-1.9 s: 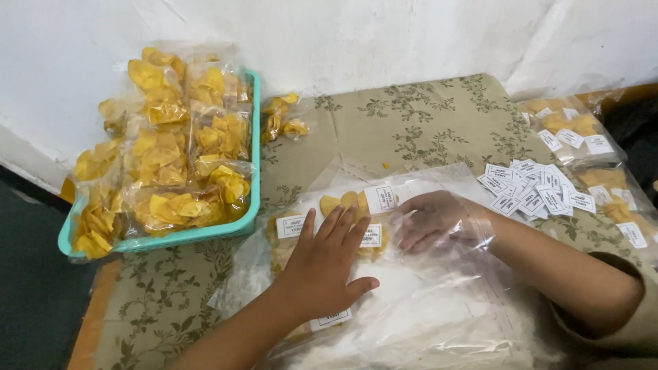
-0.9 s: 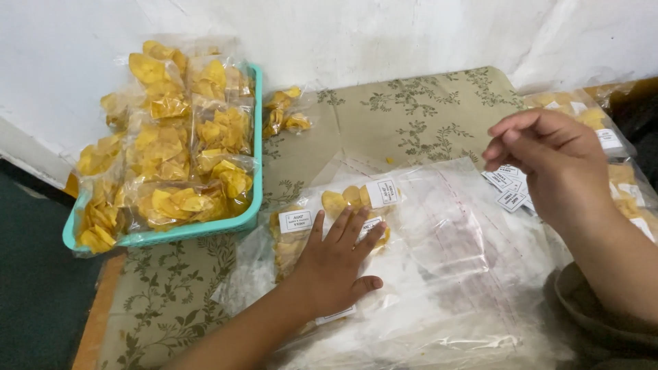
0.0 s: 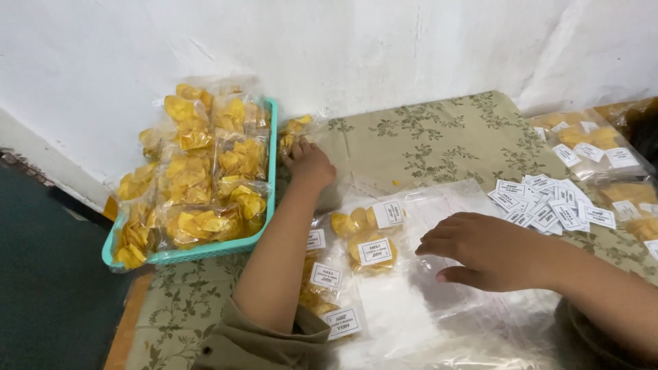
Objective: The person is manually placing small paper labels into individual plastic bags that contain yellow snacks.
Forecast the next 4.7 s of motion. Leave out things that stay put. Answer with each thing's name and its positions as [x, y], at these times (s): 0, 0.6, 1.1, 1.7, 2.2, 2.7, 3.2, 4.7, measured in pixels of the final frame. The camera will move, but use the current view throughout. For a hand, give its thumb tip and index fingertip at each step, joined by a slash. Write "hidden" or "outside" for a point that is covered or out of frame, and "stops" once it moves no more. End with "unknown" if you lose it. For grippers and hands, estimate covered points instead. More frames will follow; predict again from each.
small labeled packet of yellow chips: [311, 140] [394, 164] [411, 242] [407, 259] [421, 241] [549, 188] [500, 202] [423, 281]
left hand: [335, 168]/[310, 142] [355, 204]/[347, 162] [348, 246]/[344, 235] [388, 269]/[376, 249] [379, 261]/[377, 244] [371, 256]/[372, 245] [434, 218]/[444, 213] [434, 218]/[442, 200]
right hand: [436, 280]/[418, 255] [439, 223]/[419, 191] [448, 238]/[435, 222] [445, 258]/[421, 224] [438, 233]/[437, 227] [567, 167]/[566, 179] [517, 182]/[513, 187] [451, 267]/[441, 257]

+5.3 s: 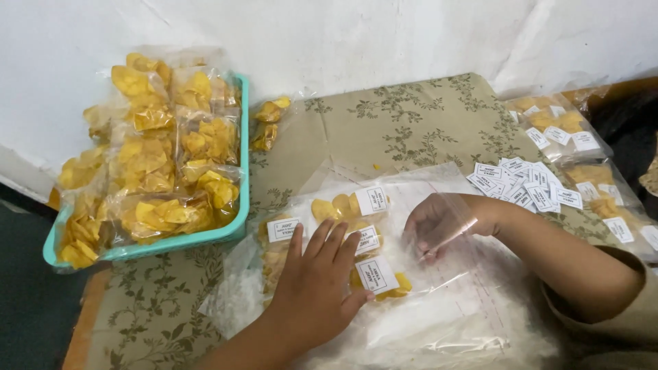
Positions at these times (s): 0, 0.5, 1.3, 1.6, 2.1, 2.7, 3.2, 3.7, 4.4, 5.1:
large clear bag of labeled snack packets: [365, 257] [362, 256] [362, 250] [371, 211] [352, 160] [369, 233] [363, 253] [365, 241] [363, 225] [326, 173]
small labeled packet of yellow chips: [380, 277] [372, 289] [369, 281] [382, 244] [378, 182] [404, 226] [408, 243] [412, 241] [407, 237] hidden
left hand: [372, 295]/[356, 236] [378, 297]/[363, 239] [372, 155]/[374, 168] [352, 109]/[348, 124] [286, 59]/[288, 74] [299, 250]/[308, 245] [317, 316]/[315, 327] [315, 282]/[314, 286] [301, 272]/[294, 259] [261, 251]/[252, 220]
right hand: [424, 252]/[406, 249] [440, 221]/[436, 231] [479, 256]/[494, 265] [471, 219]/[460, 210] [428, 135]/[420, 136] [469, 239]/[457, 236] [468, 306]/[439, 293] [445, 264]/[449, 248] [373, 277]/[354, 248] [362, 188]/[355, 178]

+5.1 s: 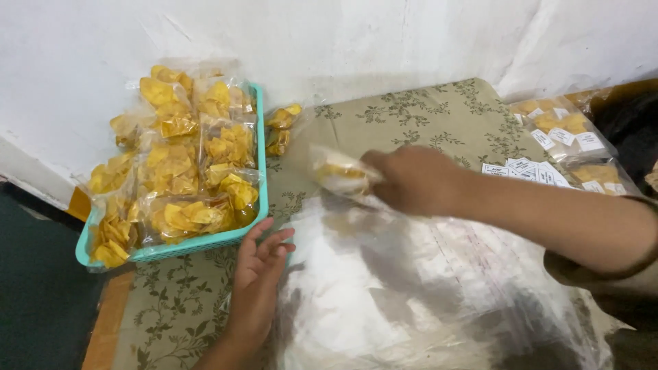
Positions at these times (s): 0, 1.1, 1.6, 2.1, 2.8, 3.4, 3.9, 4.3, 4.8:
large clear bag of labeled snack packets: [344, 173] [643, 202] [631, 199] [611, 183] stops
large empty clear plastic bag: hidden [410, 255] [410, 255] [410, 255] [398, 254] [395, 249] [394, 247] [405, 238] [402, 209]
left hand: [280, 250]/[269, 221] [323, 285]/[322, 264] [321, 282]/[323, 263] [327, 283]/[324, 259] [327, 281]/[323, 256] [334, 223]/[329, 203] [333, 225]/[334, 202] [334, 232]/[336, 226] [292, 202]/[291, 204]
right hand: [374, 189]/[367, 180] [654, 220]/[629, 221] outside/[648, 231] [618, 165]/[631, 178] [384, 286]/[377, 265] [416, 202]/[409, 195] [420, 188]/[412, 184] [447, 161]/[441, 165] [491, 132]/[486, 138]

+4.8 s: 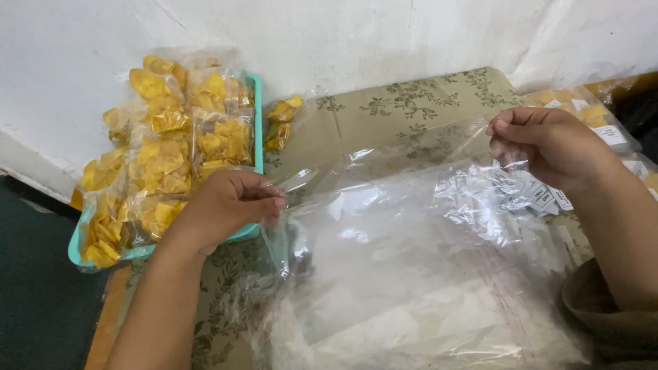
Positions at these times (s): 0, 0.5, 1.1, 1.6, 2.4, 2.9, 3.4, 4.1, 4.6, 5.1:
large empty clear plastic bag: [401, 211] [394, 212] [403, 182] [415, 163] [377, 224] [408, 244] stops
small clear packet of yellow chips: [276, 135] [276, 135] [276, 135] [276, 135] [276, 135] [276, 135] [274, 136] [353, 192] [418, 263] [404, 265]
left hand: [283, 202]/[283, 204] [277, 184]/[279, 186] [287, 183]/[275, 157] [304, 189]/[290, 167] [290, 196]/[267, 181] [335, 218]/[320, 208] [309, 173]/[291, 154] [349, 209]/[342, 212] [380, 278]/[370, 237] [404, 285]/[392, 263]
right hand: [499, 128]/[494, 134] [478, 153]/[437, 153] [486, 131]/[485, 138] [519, 120]/[504, 123] [458, 181]/[439, 170] [485, 236]/[480, 233] [486, 209]/[504, 225] [467, 200]/[460, 213] [486, 166]/[484, 173] [520, 152]/[514, 155]

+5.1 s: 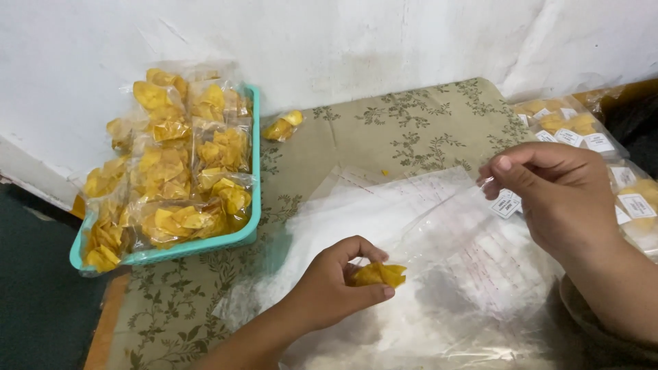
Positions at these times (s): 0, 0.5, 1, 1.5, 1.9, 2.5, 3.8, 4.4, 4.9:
small clear packet of yellow chips: [382, 271] [360, 260] [337, 246] [340, 247] [337, 240] [337, 239] [340, 241] stops
small white printed paper label: hidden hidden [490, 175] [491, 171] [494, 149] [446, 191] [392, 236] [383, 230] [378, 234]
left hand: [390, 292]/[379, 271] [382, 283]/[357, 253] [353, 258]/[345, 227] [364, 261]/[346, 224] [344, 258]/[337, 215] [343, 250]/[335, 218] [334, 254]/[334, 218] [349, 250]/[334, 230] [355, 253]/[343, 234]
right hand: [496, 164]/[491, 166] [567, 130]/[522, 132] [491, 180]/[496, 167] [494, 176]/[491, 164] [493, 144]/[499, 144] [456, 189]/[447, 190] [422, 247]/[407, 225] [411, 246]/[406, 233] [405, 232]/[407, 236]

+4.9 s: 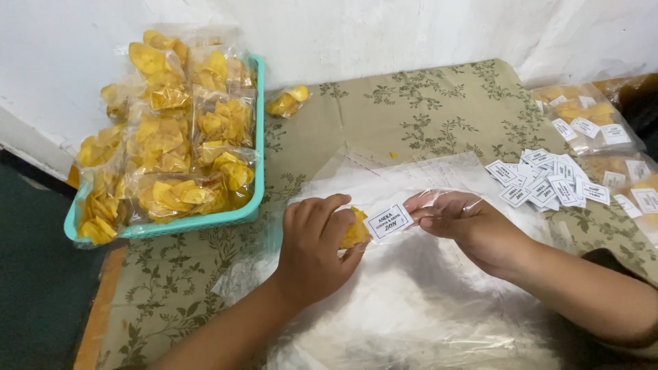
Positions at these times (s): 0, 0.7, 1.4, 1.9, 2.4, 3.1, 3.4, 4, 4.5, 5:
small clear packet of yellow chips: [357, 227] [361, 228] [360, 227] [362, 234] [360, 234] [367, 243] [388, 250] [387, 249] [392, 266] [504, 138]
small white printed paper label: [389, 221] [393, 218] [390, 217] [388, 231] [374, 233] [371, 245] [391, 249] [397, 243] [459, 193] [528, 137]
left hand: [364, 239]/[353, 220] [366, 242]/[357, 219] [366, 241]/[357, 220] [368, 243]/[361, 217] [369, 245]/[360, 210] [409, 277]/[351, 227] [399, 271]/[372, 231] [366, 228]/[367, 230] [392, 257]/[391, 254] [369, 257]/[356, 255]
right hand: [418, 220]/[420, 224] [422, 223]/[417, 222] [421, 227]/[413, 222] [415, 225]/[410, 224] [415, 233]/[395, 212] [419, 253]/[407, 207] [418, 234]/[411, 231] [428, 208]/[428, 207] [401, 266]/[389, 249] [544, 103]/[546, 97]

